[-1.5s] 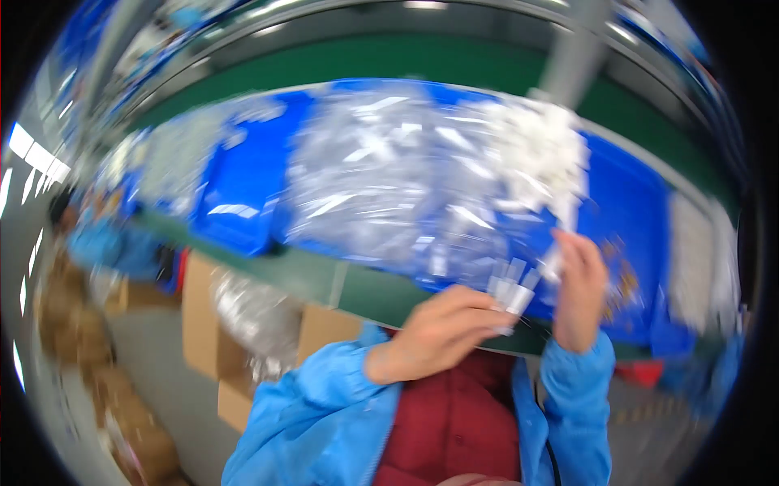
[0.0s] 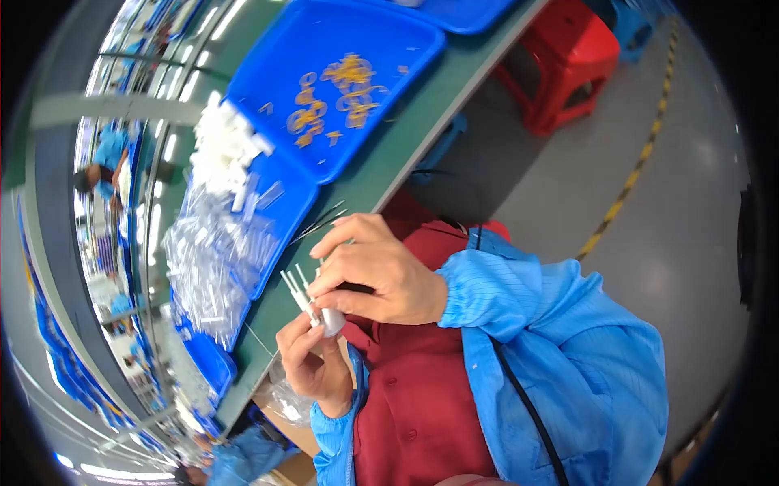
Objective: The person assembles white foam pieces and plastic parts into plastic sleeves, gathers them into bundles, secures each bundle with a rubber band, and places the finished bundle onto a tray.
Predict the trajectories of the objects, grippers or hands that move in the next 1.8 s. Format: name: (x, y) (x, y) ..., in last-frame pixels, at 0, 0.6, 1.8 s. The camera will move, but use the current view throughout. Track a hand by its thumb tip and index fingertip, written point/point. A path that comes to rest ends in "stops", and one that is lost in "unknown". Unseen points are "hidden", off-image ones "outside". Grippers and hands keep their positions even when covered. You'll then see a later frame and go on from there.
bunch of clear plastic parts with white foam: (314, 309) (334, 284) (265, 277)
white foam piece: (331, 318) (346, 297) (269, 274)
left hand: (339, 326)/(319, 326) (340, 309)/(319, 304) (288, 296)/(261, 296)
right hand: (326, 301)/(319, 290) (345, 271)/(342, 264) (268, 157)/(253, 147)

